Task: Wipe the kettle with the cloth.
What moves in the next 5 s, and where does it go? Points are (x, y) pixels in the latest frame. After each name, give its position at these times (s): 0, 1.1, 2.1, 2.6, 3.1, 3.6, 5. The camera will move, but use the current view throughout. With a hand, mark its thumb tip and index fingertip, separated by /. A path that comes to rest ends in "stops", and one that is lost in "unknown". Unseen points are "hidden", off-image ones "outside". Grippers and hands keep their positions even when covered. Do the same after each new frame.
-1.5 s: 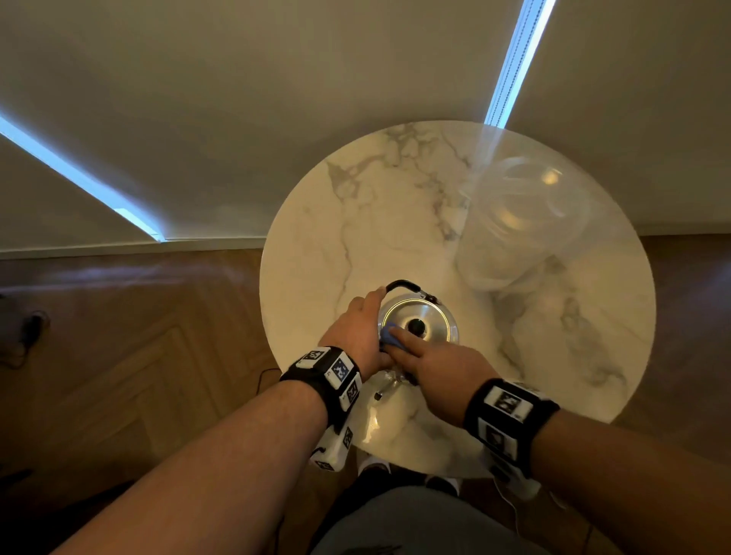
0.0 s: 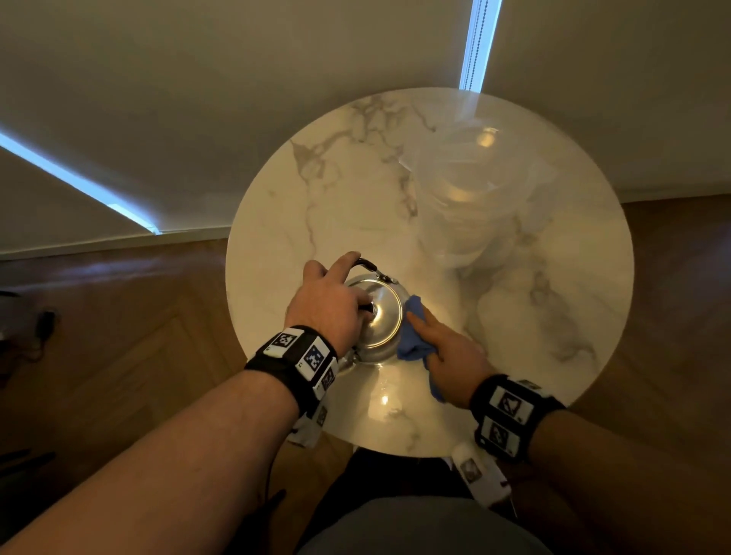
blue cloth: (416, 336) (372, 368) (388, 383) (400, 351) (435, 349) (474, 358) (408, 342)
left hand: (372, 310)/(373, 304) (366, 310)/(371, 300) (368, 311)/(370, 299) (371, 312)/(371, 300) (363, 306)/(372, 289) (362, 289)/(357, 286) (368, 357)/(357, 294)
right hand: (428, 345)/(409, 305) (378, 369)/(377, 358) (395, 368)/(402, 352) (414, 351)/(396, 309) (432, 320)/(420, 298) (472, 332)/(467, 342) (408, 336)/(412, 297)

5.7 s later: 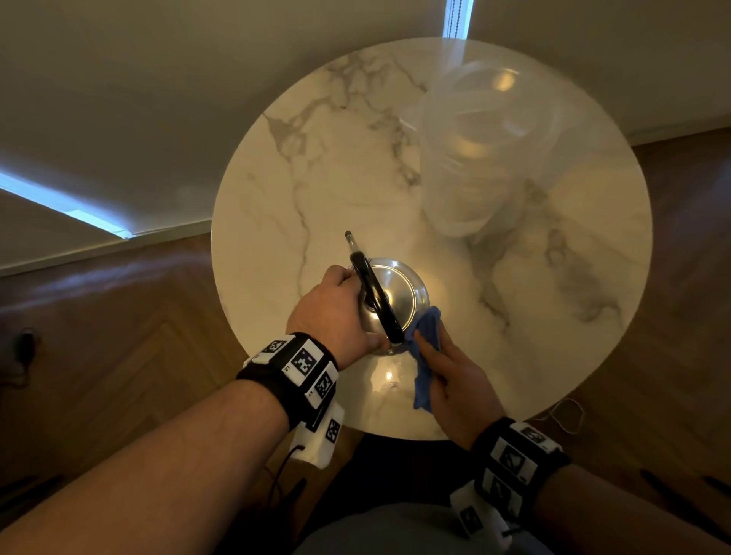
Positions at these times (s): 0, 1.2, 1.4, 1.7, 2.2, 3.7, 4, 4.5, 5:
silver metal kettle with black handle: (387, 303) (393, 305) (394, 304) (394, 304) (391, 304) (373, 273) (364, 222) (357, 209) (357, 209)
blue cloth: (424, 350) (389, 254) (413, 269) (383, 252) (442, 317) (476, 295) (470, 295) (478, 272) (560, 327)
left hand: (390, 341)/(366, 286) (387, 341)/(365, 286) (389, 338)/(366, 284) (390, 335)/(366, 282) (388, 340)/(364, 281) (362, 245)/(370, 233) (349, 185)/(351, 176) (441, 223)/(416, 225) (535, 281)/(530, 283)
right hand: (424, 370)/(409, 327) (395, 270)/(370, 260) (420, 283)/(383, 268) (407, 266)/(374, 262) (448, 309)/(418, 283) (464, 274)/(469, 272) (469, 266)/(473, 270) (462, 258)/(477, 228) (574, 367)/(561, 340)

